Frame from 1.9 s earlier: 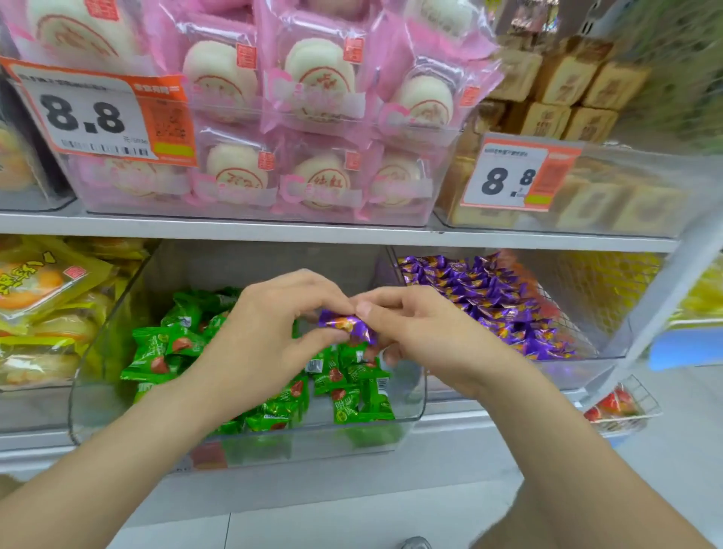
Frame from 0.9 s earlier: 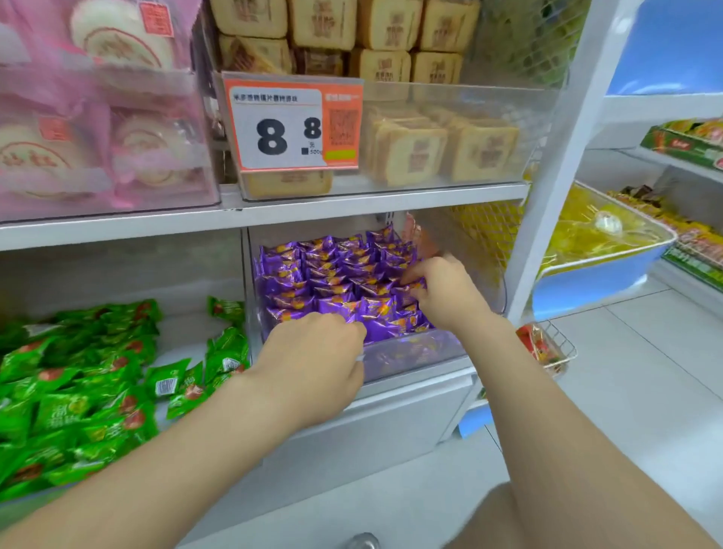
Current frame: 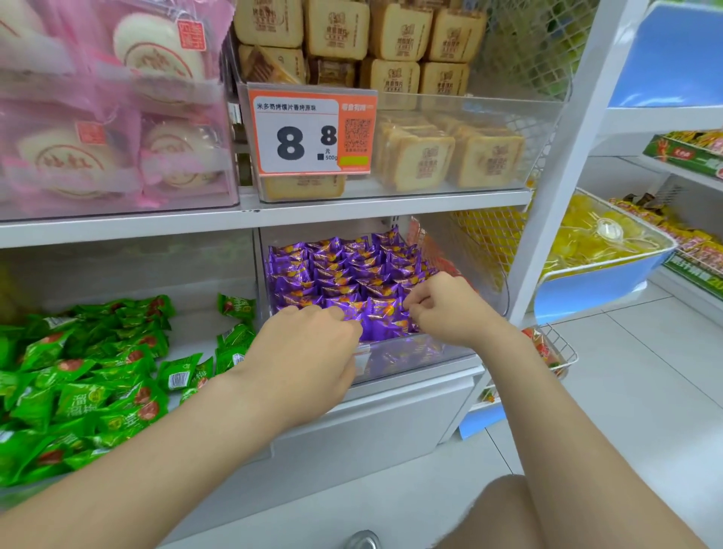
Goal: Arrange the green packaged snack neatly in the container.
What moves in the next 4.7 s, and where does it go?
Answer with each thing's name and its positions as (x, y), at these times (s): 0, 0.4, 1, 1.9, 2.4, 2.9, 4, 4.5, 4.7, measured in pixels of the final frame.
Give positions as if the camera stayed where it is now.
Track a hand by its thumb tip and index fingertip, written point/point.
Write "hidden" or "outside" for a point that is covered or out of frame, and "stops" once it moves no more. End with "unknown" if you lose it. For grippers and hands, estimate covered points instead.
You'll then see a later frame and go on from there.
green snack packet: (235, 306) (235, 306) (204, 307) (140, 310) (182, 300) (170, 303) (139, 304) hidden hidden
green snack packet: hidden hidden hidden (196, 342) (196, 342) (196, 342) hidden (111, 303) (105, 292)
left hand: (356, 345)/(352, 340) (198, 344)/(198, 343) (227, 306)/(233, 308) (127, 333)/(118, 306) (114, 352)/(118, 330) (117, 351)/(124, 336) (113, 345)/(125, 328) (108, 305)/(97, 290) (96, 295)/(91, 288)
right hand: (426, 306)/(420, 316) (285, 320)/(259, 329) (228, 294)/(237, 292) (157, 322)/(172, 307) (227, 298)/(222, 278) (227, 288)/(209, 285) (182, 343)/(219, 308) (102, 334)/(122, 291) (117, 304)/(130, 289)

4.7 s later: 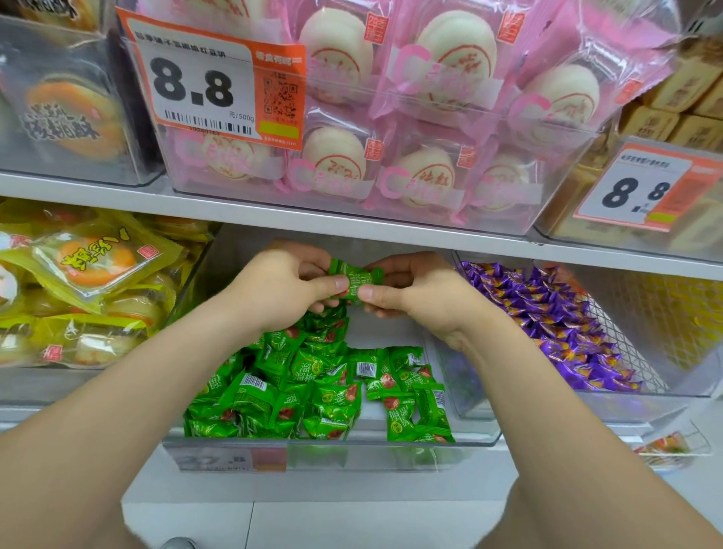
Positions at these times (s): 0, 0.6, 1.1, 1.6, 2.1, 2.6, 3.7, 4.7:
green snack packet: (356, 282) (365, 299) (364, 301) (362, 300) (362, 300) (362, 300) hidden hidden
green snack packet: (365, 366) (365, 366) (365, 366) (363, 365) (358, 307) (377, 312) (364, 314) hidden
green snack packet: (382, 384) (382, 384) (382, 384) (382, 384) (382, 384) (382, 384) (382, 384) (358, 313)
left hand: (343, 281)/(334, 273) (330, 322)/(330, 307) (332, 324)/(333, 308) (334, 326)/(334, 314) (365, 314)/(360, 299) (330, 314)/(339, 296) (339, 323)/(340, 310) (351, 312)/(351, 304)
right hand: (361, 294)/(363, 281) (389, 306)/(377, 288) (386, 309)/(375, 291) (366, 382)/(365, 345) (365, 306)/(360, 301) (395, 318)/(393, 304) (380, 314)/(388, 290) (363, 317)/(366, 304)

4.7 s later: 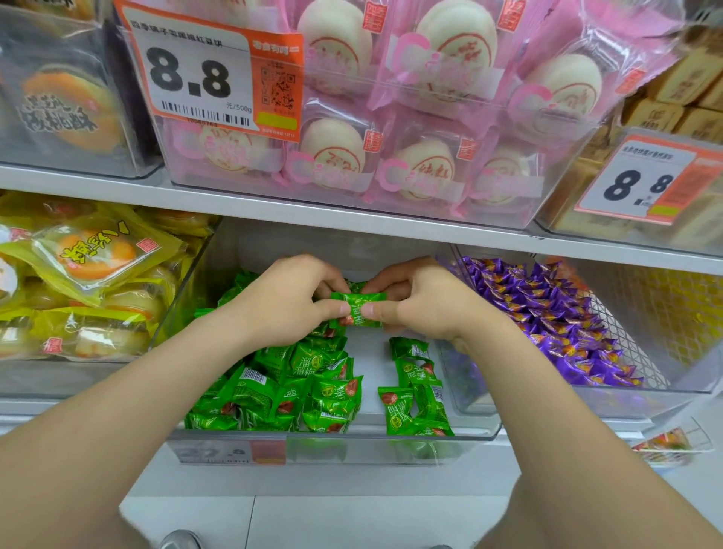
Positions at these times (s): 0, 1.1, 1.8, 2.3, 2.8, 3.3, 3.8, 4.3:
green snack packet: (358, 308) (367, 319) (367, 319) (367, 319) hidden hidden hidden hidden
green snack packet: (409, 349) (405, 348) (367, 313) (378, 336) (360, 327) (363, 332) hidden hidden
green snack packet: (416, 370) (416, 370) (416, 370) (416, 370) (416, 370) (404, 372) (379, 331) (387, 342)
left hand: (351, 307)/(351, 299) (340, 324)/(344, 313) (363, 317)/(360, 295) (336, 330)/(341, 313) (335, 331)/(341, 319) (338, 330)/(342, 320) (370, 341)/(373, 307) (356, 344)/(354, 324)
right hand: (362, 311)/(366, 299) (413, 322)/(403, 300) (362, 297)/(368, 295) (394, 334)/(392, 323) (377, 326)/(382, 308) (418, 365)/(403, 348) (363, 328)/(378, 284) (389, 345)/(393, 336)

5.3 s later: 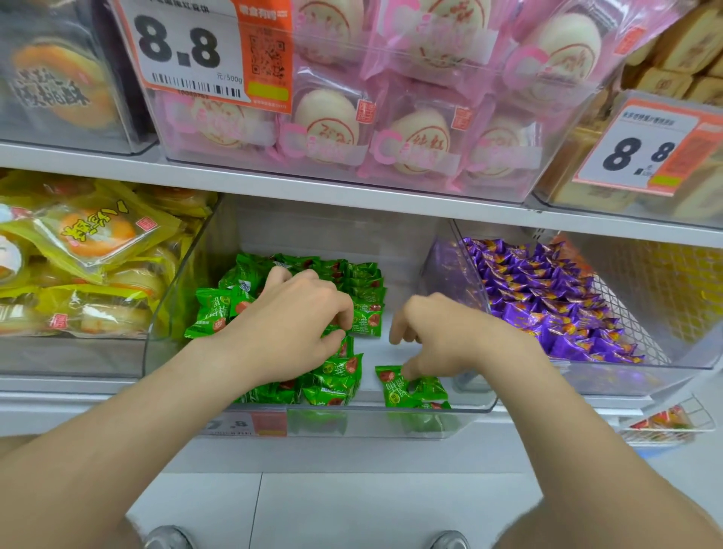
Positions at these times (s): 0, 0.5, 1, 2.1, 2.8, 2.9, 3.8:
green snack packet: (394, 385) (385, 320) (377, 319) (369, 333) hidden hidden hidden
green snack packet: (427, 388) (427, 388) (427, 388) (412, 355) (374, 318) (376, 324) (376, 342)
left hand: (353, 323)/(353, 321) (372, 330)/(374, 297) (365, 324)/(371, 297) (346, 321)/(345, 326) (375, 330)/(367, 304) (373, 334)/(365, 308) (322, 329)/(331, 332)
right hand: (402, 371)/(395, 341) (379, 331)/(390, 310) (387, 317)/(384, 312) (411, 376)/(397, 338) (377, 323)/(376, 299) (375, 326)/(374, 308) (386, 344)/(382, 335)

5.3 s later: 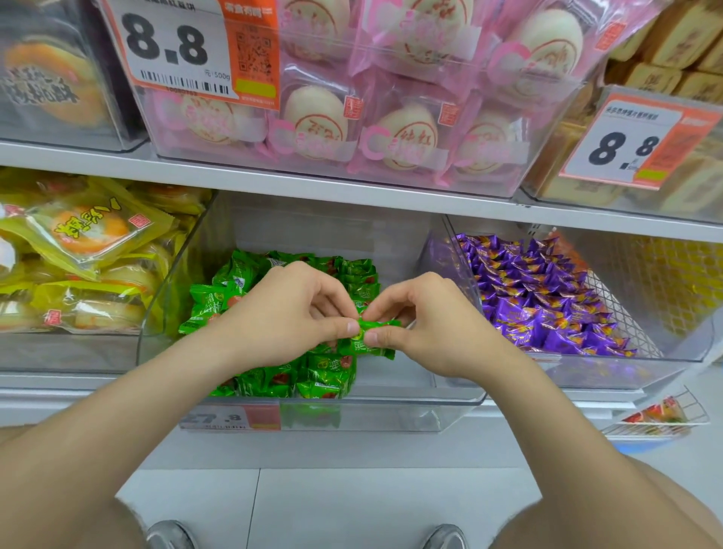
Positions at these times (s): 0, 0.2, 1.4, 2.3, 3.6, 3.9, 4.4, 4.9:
green snack packet: (371, 338) (381, 343) (373, 354) (366, 352) (372, 359) (372, 359) hidden hidden
green snack packet: hidden hidden hidden hidden (377, 304) (382, 334) (377, 364) (380, 370)
left hand: (360, 324)/(359, 322) (340, 326)/(338, 319) (335, 309)/(361, 299) (341, 299)/(357, 295) (367, 298)/(368, 281) (352, 315)/(358, 310) (311, 316)/(322, 287) (311, 319)/(309, 311)
right hand: (362, 338)/(368, 323) (387, 346)/(380, 327) (378, 349)/(368, 312) (368, 354)/(372, 316) (374, 316)/(371, 291) (379, 342)/(378, 321) (384, 369)/(374, 353) (376, 371)/(379, 346)

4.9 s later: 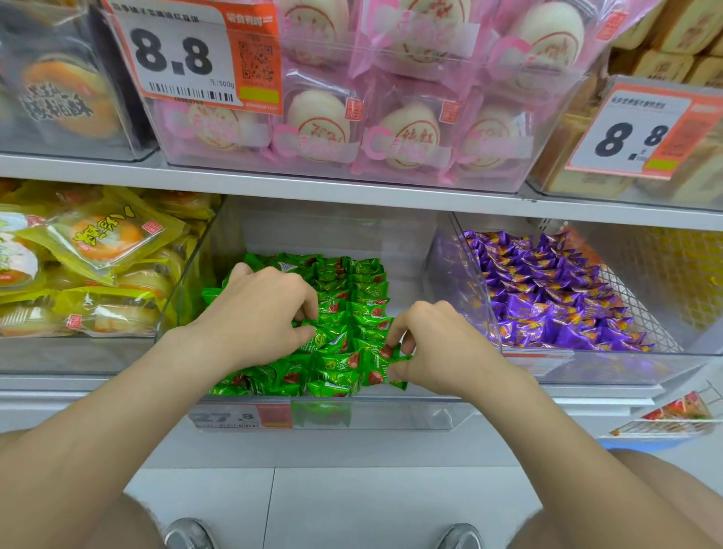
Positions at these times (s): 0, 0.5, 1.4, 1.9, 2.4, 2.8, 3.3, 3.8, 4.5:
green snack packet: hidden (345, 304) (386, 383) (385, 383) (385, 383) (385, 383) (385, 383) hidden hidden
green snack packet: hidden hidden hidden hidden hidden (349, 322) (390, 329) (414, 377) (398, 385)
left hand: (320, 319)/(317, 311) (335, 294)/(330, 294) (352, 345)/(359, 345) (265, 330)/(286, 296) (246, 302)/(265, 293) (346, 300)/(344, 289) (388, 341)/(377, 338) (391, 376)/(374, 363) (384, 379)/(369, 364)
right hand: (385, 369)/(387, 345) (367, 315)/(355, 284) (399, 381)/(401, 369) (384, 344)/(393, 352) (381, 326)/(376, 332) (358, 314)/(357, 297) (391, 339)/(393, 318) (426, 373)/(418, 361) (411, 385)/(407, 380)

